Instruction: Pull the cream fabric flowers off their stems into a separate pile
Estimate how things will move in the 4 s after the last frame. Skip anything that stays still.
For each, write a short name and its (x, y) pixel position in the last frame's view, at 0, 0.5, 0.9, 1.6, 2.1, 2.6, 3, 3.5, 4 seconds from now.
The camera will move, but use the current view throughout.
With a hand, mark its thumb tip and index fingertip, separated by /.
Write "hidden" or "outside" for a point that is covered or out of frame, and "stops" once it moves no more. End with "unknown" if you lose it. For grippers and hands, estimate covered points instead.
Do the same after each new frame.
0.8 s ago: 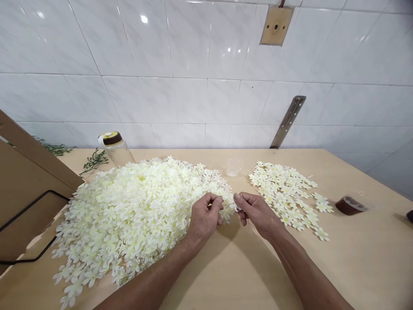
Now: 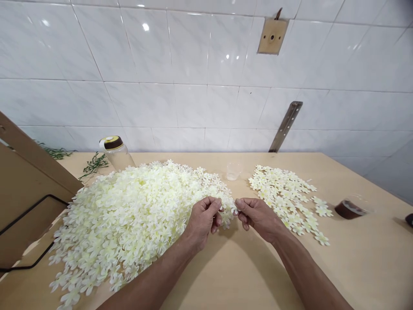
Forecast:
cream fabric flower: (234, 209) (237, 209) (236, 205) (234, 209) (228, 217) (233, 213) (230, 214) (240, 200) hidden
left hand: (223, 198)/(221, 210) (223, 200)/(218, 208) (219, 197)/(216, 206) (214, 200)/(213, 192) (226, 208)/(225, 215) (233, 209)/(230, 216) (228, 206)/(225, 212) (254, 247)/(254, 252) (247, 248)/(249, 255)
right hand: (236, 201)/(239, 216) (238, 199)/(241, 214) (239, 197)/(239, 211) (235, 198)/(238, 215) (230, 205)/(229, 214) (233, 200)/(233, 206) (231, 207)/(232, 213) (243, 194)/(244, 206) (239, 197)/(234, 194)

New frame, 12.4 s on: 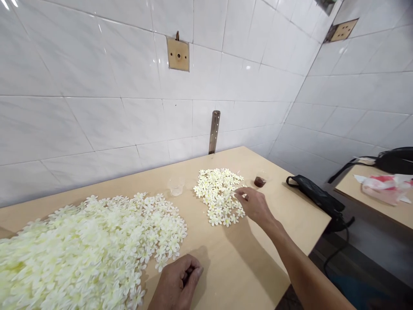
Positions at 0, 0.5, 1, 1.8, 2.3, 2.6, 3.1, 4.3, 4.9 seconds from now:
cream fabric flower: hidden hidden (251, 198) (213, 247) (181, 233) (178, 235) (228, 203) (177, 236) (213, 200)
left hand: (201, 267)/(199, 279) (200, 268)/(199, 280) (201, 268)/(200, 280) (206, 248)/(207, 263) (179, 230)/(182, 241) (174, 229)/(174, 243) (205, 231)/(206, 235) (182, 238)/(181, 243) (189, 231)/(191, 239)
right hand: (240, 196)/(236, 197) (245, 210)/(247, 208) (249, 197)/(249, 197) (216, 243)/(214, 246) (183, 237)/(181, 232) (177, 240)/(172, 236) (226, 198)/(228, 209) (180, 231)/(184, 238) (211, 202)/(212, 203)

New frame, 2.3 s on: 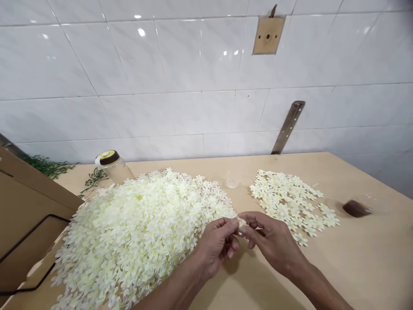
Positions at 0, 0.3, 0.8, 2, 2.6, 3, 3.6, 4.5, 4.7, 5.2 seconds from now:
cream fabric flower: (241, 224) (237, 224) (302, 216) (236, 224) (282, 205) (236, 220) (226, 222) (231, 228) (231, 227) (228, 232)
left hand: (240, 220)/(239, 232) (234, 217)/(231, 230) (268, 234)/(266, 239) (241, 228)/(238, 233) (251, 225)/(249, 235) (244, 224)/(242, 234) (225, 214)/(225, 229) (228, 218)/(227, 234) (229, 220)/(227, 234) (227, 217)/(225, 230)
right hand: (243, 229)/(239, 223) (237, 228)/(231, 223) (301, 210)/(299, 224) (240, 222)/(242, 229) (281, 207)/(278, 209) (241, 233)/(234, 221) (229, 223)/(226, 226) (234, 233)/(227, 218) (233, 233)/(226, 221) (232, 226)/(227, 232)

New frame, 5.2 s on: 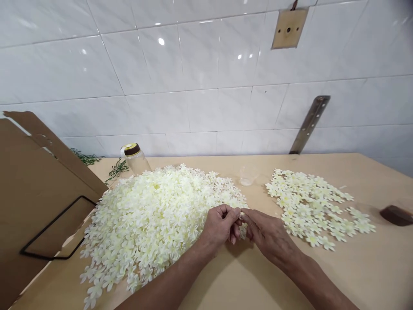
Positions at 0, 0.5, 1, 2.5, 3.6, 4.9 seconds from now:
left hand: (242, 207)/(239, 222) (242, 211)/(242, 225) (270, 241)/(265, 255) (277, 279)/(276, 291) (277, 270)/(274, 286) (250, 211)/(258, 206)
right hand: (247, 218)/(241, 225) (246, 217)/(246, 224) (265, 203)/(257, 199) (273, 196)/(266, 194) (274, 193)/(271, 209) (270, 200)/(265, 202)

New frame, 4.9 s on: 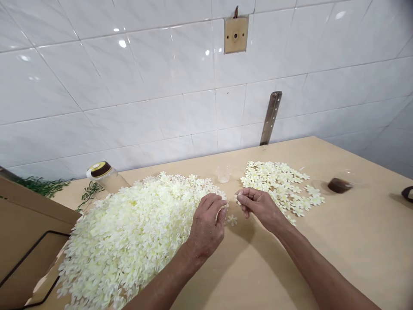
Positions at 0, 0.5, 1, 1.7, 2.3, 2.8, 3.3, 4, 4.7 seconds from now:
cream fabric flower: (238, 199) (229, 209) (223, 206) (223, 211) (220, 212) (218, 206) (217, 205) (215, 209) (218, 217)
left hand: (222, 210)/(229, 204) (228, 203)/(228, 208) (221, 199)/(221, 207) (221, 208)/(222, 211) (218, 209)/(220, 214) (211, 206)/(212, 210) (208, 205)/(209, 208) (210, 206)/(211, 212) (215, 210)/(216, 216)
right hand: (238, 197)/(236, 198) (232, 202)/(230, 206) (229, 205)/(230, 203) (227, 210)/(223, 212) (227, 211)/(225, 214) (225, 204)/(229, 213) (228, 202)/(230, 210) (223, 209)/(223, 209) (224, 213)/(221, 217)

